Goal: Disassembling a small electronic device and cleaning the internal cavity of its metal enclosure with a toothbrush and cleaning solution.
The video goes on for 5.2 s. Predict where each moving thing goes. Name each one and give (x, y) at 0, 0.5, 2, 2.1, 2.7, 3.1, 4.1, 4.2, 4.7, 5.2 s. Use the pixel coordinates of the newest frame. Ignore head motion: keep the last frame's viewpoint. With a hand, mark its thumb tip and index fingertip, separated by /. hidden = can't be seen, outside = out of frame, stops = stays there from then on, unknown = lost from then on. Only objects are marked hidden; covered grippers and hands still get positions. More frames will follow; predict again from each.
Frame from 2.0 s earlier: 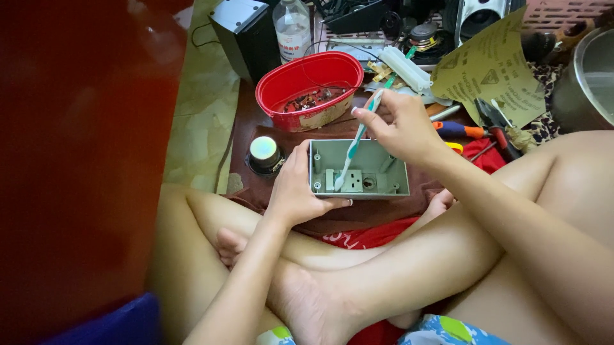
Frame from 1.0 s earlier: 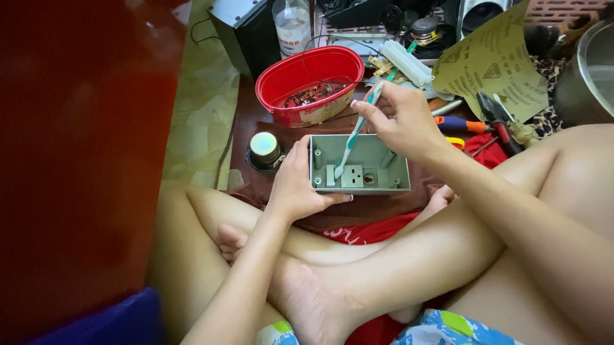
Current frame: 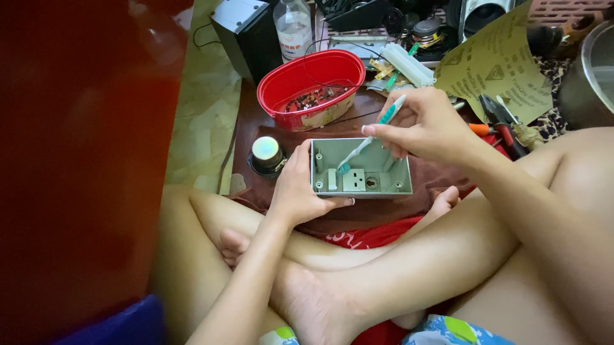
white and teal toothbrush: (371, 137) (367, 148) (366, 150) (367, 150) (369, 147) (370, 146) (408, 137) (406, 140) (388, 147) (383, 147)
left hand: (353, 206)/(319, 143) (352, 205)/(318, 141) (350, 192)/(314, 131) (349, 192)/(313, 130) (350, 192)/(312, 131) (350, 191)/(311, 132) (335, 212)/(313, 143) (335, 211)/(313, 144) (349, 214)/(319, 150) (354, 218)/(328, 145)
right hand: (374, 133)/(380, 130) (372, 147)/(366, 147) (348, 132)/(359, 152) (348, 131)/(356, 154) (350, 127)/(358, 152) (350, 124)/(359, 150) (398, 124)/(399, 138) (405, 123)/(401, 138) (375, 142)/(387, 156) (375, 139)/(386, 151)

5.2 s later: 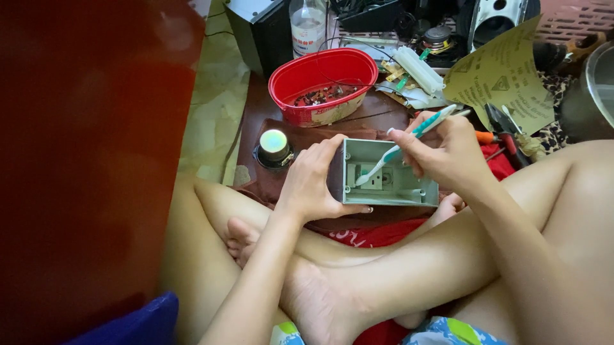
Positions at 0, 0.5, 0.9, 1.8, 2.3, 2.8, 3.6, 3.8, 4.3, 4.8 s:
grey rectangular enclosure: (386, 172) (387, 171) (388, 172) (387, 170) (383, 163) stops
white and teal toothbrush: (403, 145) (395, 139) (391, 140) (389, 143) (422, 143) (412, 152) (406, 158) (405, 153) (412, 158) (415, 161)
left hand: (367, 214)/(346, 139) (370, 211)/(347, 138) (368, 210)/(347, 140) (367, 206)/(343, 139) (360, 200)/(337, 141) (358, 198)/(338, 147) (357, 197)/(336, 145) (358, 197)/(338, 144) (350, 201)/(337, 144) (351, 200)/(337, 146)
right hand: (396, 135)/(405, 148) (398, 119)/(402, 121) (392, 122)/(395, 126) (390, 127)/(394, 129) (430, 134)/(435, 135) (434, 149)/(431, 147) (429, 159)/(417, 153) (428, 153)/(420, 150) (437, 160)/(425, 154) (441, 161)/(431, 156)

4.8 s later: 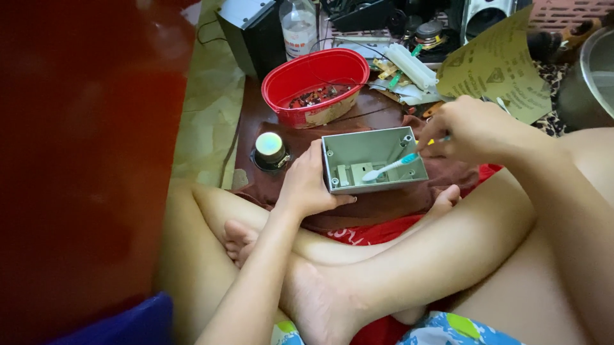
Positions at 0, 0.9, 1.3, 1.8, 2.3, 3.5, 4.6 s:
white and teal toothbrush: (411, 158) (414, 152) (418, 148) (420, 156) (416, 158) (401, 156) (385, 162)
left hand: (348, 200)/(331, 146) (348, 200)/(333, 146) (350, 198)/(333, 140) (357, 199)/(332, 134) (355, 199)/(331, 135) (363, 205)/(334, 137) (361, 204)/(334, 139)
right hand: (437, 157)/(426, 152) (442, 152)/(431, 146) (450, 146)/(433, 143) (448, 162)/(440, 157) (438, 164)/(430, 156) (396, 158)/(399, 160) (380, 161)/(385, 165)

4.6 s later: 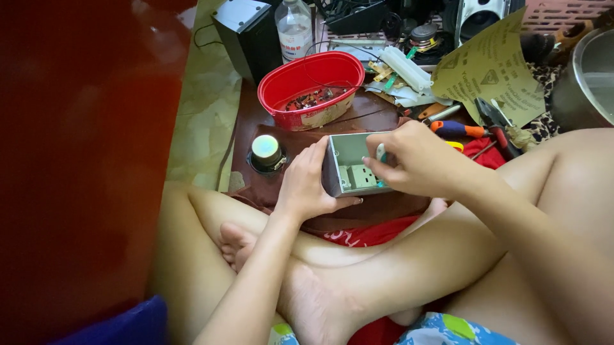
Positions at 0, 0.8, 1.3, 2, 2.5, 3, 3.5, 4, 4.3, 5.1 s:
white and teal toothbrush: (381, 163) (382, 163) (369, 163) (384, 151) (385, 147) (384, 135) (374, 143) (376, 139) (377, 140) (363, 141)
right hand: (376, 162)/(381, 165) (374, 162)/(381, 167) (363, 158)/(370, 168) (388, 142)/(392, 151) (387, 132)/(392, 144) (390, 127)/(388, 132) (372, 137)/(372, 145) (375, 123)/(376, 134) (374, 128)/(374, 138) (358, 137)/(358, 140)

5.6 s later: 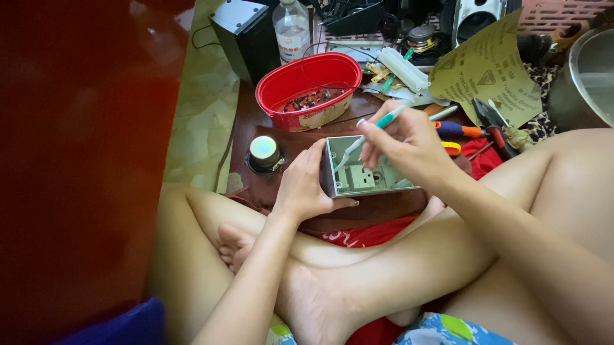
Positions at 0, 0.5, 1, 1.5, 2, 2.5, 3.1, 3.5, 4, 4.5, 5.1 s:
white and teal toothbrush: (366, 137) (364, 141) (371, 133) (375, 127) (365, 140) (363, 141) (368, 134) (388, 116) (384, 115) (393, 106) (392, 106)
right hand: (365, 125)/(365, 135) (358, 134)/(357, 141) (368, 118)/(368, 126) (378, 108)/(376, 119) (362, 133)/(357, 138) (358, 134)/(357, 140) (368, 122)/(363, 126) (393, 99)/(388, 105) (393, 94)/(387, 101) (407, 84)/(400, 93) (403, 86)/(396, 94)

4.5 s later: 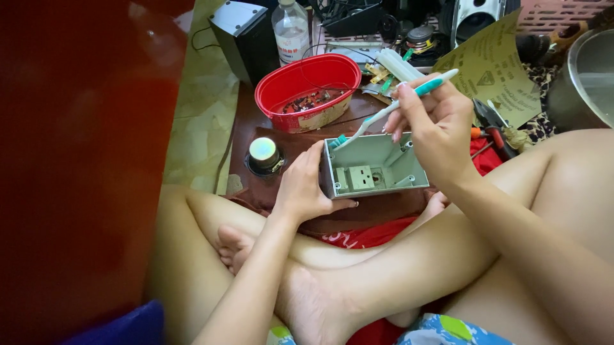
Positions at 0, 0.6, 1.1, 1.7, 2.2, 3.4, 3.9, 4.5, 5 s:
white and teal toothbrush: (391, 107) (390, 107) (393, 106) (387, 111) (390, 125) (384, 138) (386, 137) (389, 122) (422, 115)
left hand: (355, 210)/(329, 145) (354, 209)/(326, 146) (356, 210)/(328, 145) (355, 211)/(329, 145) (355, 209)/(327, 146) (355, 209)/(328, 146) (355, 209)/(327, 146) (355, 207)/(326, 145) (355, 185)/(310, 119)
right hand: (405, 85)/(398, 94) (401, 87)/(394, 95) (405, 86)/(397, 95) (396, 90)/(389, 99) (411, 96)/(393, 115) (397, 106)/(380, 130) (401, 104)/(383, 127) (410, 85)/(391, 106) (427, 110)/(424, 107)

